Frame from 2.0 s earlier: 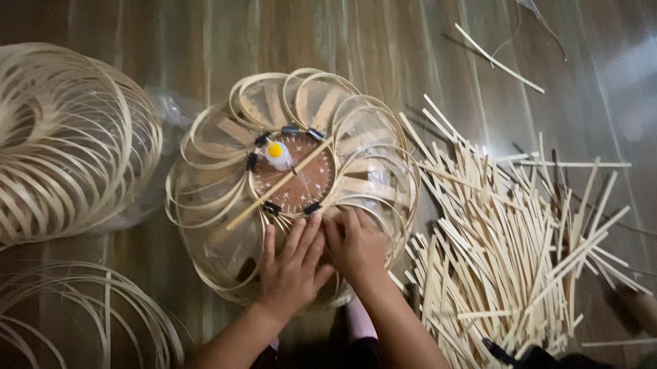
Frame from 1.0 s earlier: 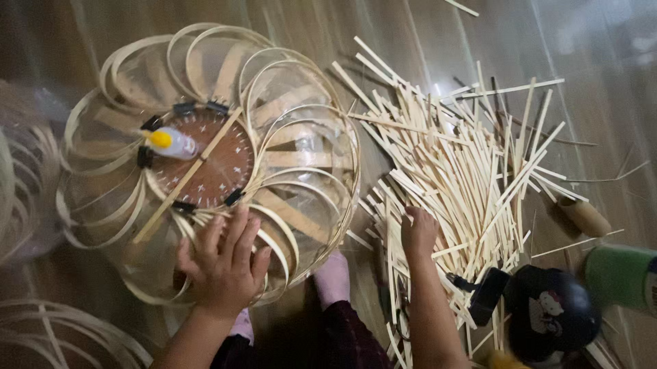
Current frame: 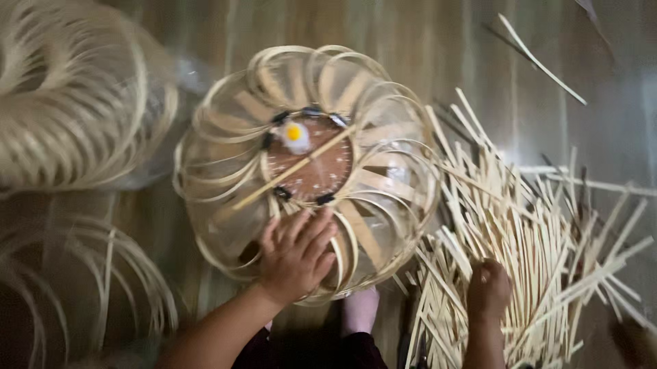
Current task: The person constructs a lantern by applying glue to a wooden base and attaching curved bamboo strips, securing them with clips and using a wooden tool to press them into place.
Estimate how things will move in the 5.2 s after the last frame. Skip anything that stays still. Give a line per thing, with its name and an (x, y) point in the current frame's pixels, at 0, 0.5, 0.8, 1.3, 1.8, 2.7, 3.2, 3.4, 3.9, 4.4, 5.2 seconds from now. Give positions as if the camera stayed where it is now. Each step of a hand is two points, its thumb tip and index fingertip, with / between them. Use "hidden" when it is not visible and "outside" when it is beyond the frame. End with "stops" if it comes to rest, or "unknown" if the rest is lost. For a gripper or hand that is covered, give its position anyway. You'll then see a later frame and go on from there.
flat bamboo strip: hidden (431, 256) (403, 254) (415, 249) (454, 284) (419, 258) (396, 236) (397, 234) (392, 228) (398, 217) (414, 222)
left hand: (334, 254)/(332, 220) (334, 250)/(332, 218) (333, 251)/(329, 219) (332, 252)/(331, 219) (334, 252)/(332, 214) (334, 246)/(331, 212) (336, 248)/(330, 211) (335, 247)/(330, 210) (334, 245)/(326, 208) stops
right hand: (474, 262)/(481, 258) (421, 257)/(427, 251) (390, 245)/(395, 235) (401, 238)/(402, 236) (447, 280)/(446, 275) (390, 243)/(388, 235) (351, 215)/(349, 205) (355, 211)/(352, 202) (352, 210)/(348, 201) (370, 206)/(364, 197) (362, 201)/(358, 194)

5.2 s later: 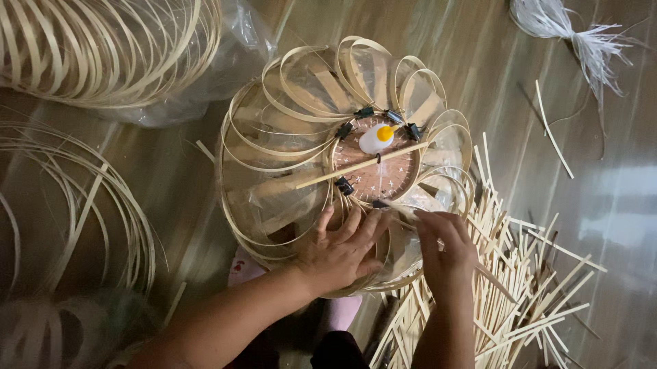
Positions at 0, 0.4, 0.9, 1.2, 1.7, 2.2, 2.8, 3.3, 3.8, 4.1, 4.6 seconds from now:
black binder clip: (381, 204) (381, 204) (381, 204) (382, 201) (382, 199) (399, 167) stops
flat bamboo strip: (472, 260) (486, 264) (439, 221) (454, 210) (436, 206) (435, 195) (485, 257) (474, 252) (465, 249) (460, 254) (454, 262)
right hand: (421, 224)/(420, 217) (433, 232)/(430, 226) (387, 221)/(389, 189) (390, 212)/(384, 191) (393, 205)/(385, 190) (397, 201)/(420, 168) (432, 227)/(428, 216) (421, 228)/(413, 212) (416, 227)/(409, 211) (417, 222)/(411, 207) (417, 215)/(414, 210)

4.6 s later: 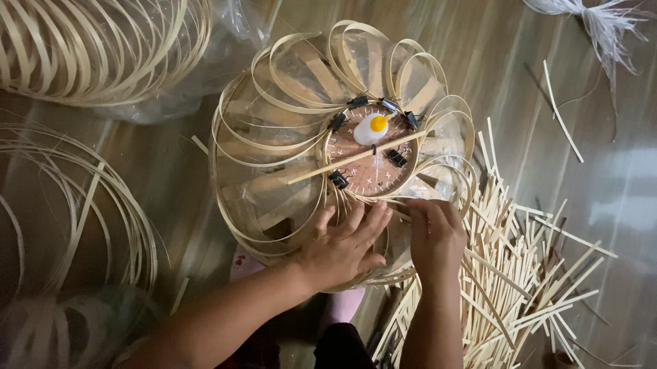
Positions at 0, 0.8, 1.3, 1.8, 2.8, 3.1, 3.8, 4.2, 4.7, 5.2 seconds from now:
flat bamboo strip: (457, 256) (461, 248) (459, 244) (474, 245) (473, 247) (474, 246) (468, 247) (464, 249) (469, 249) (471, 240)
right hand: (417, 207)/(414, 202) (415, 208)/(416, 202) (411, 205)/(409, 202) (398, 208)/(402, 202) (404, 205)/(406, 197) (407, 211)/(412, 208) (400, 214)/(407, 204) (402, 208)/(405, 200) (411, 204)/(410, 200) (405, 215)/(407, 211)

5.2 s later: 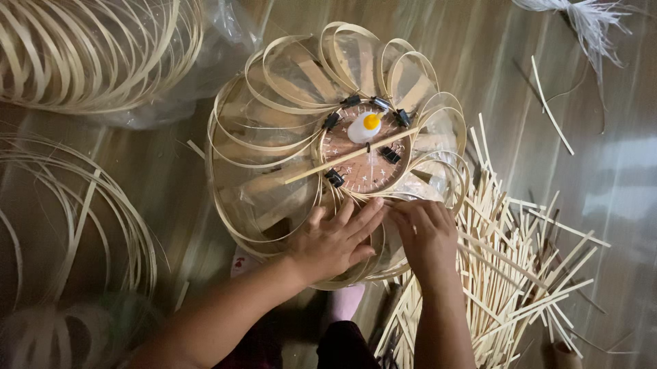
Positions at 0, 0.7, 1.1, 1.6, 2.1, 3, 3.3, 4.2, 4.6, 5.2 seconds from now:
glue bottle with yellow cap: (364, 127) (364, 127) (364, 127) (364, 127) (364, 127) (364, 127) (364, 127) (364, 127) (366, 128) (420, 228)
right hand: (398, 212)/(400, 208) (401, 205)/(399, 201) (405, 203)/(408, 195) (412, 201)/(402, 192) (404, 196)/(400, 195) (407, 194)/(399, 194) (406, 198)/(398, 194) (397, 184)/(408, 174) (349, 137)/(382, 106) (406, 239)/(430, 216)

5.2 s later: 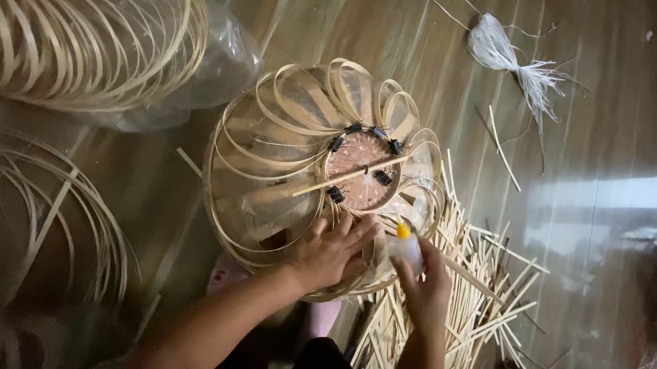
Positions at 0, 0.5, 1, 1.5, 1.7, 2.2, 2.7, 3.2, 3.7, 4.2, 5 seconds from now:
glue bottle with yellow cap: (406, 249) (387, 256) (386, 257) (396, 257) (394, 257) (400, 259) (413, 220) (357, 149) (364, 147) stops
black binder clip: (382, 177) (382, 177) (382, 177) (382, 177) (382, 177) (382, 177) (382, 177) (382, 177) (369, 184) (367, 199) (359, 211)
right hand: (393, 259)/(415, 239) (377, 261)/(395, 242) (375, 258)/(395, 241) (386, 259)/(405, 244) (384, 257)/(404, 243) (390, 258)/(410, 247) (400, 232)/(412, 210) (353, 163)/(376, 139) (380, 187)/(384, 180) (374, 207)/(374, 186) (364, 217)/(364, 200)

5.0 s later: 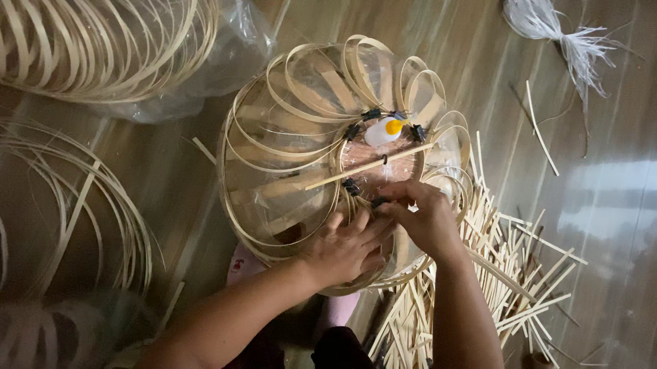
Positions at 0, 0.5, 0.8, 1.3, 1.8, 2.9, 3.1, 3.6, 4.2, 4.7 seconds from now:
left hand: (383, 258)/(391, 220) (385, 259)/(400, 224) (375, 262)/(386, 225) (387, 262)/(402, 233) (333, 288)/(339, 253) (384, 291)/(402, 253) (402, 287)/(406, 233) (399, 274)/(402, 229) (392, 275)/(404, 232) (394, 274)/(405, 237)
right hand: (385, 208)/(385, 190) (426, 252)/(429, 235) (409, 327)/(408, 316) (380, 334)/(384, 324) (359, 314)/(371, 291) (464, 321)/(463, 306) (439, 263)/(448, 244) (403, 209)/(403, 195) (431, 235)/(444, 214) (425, 325)/(432, 315)

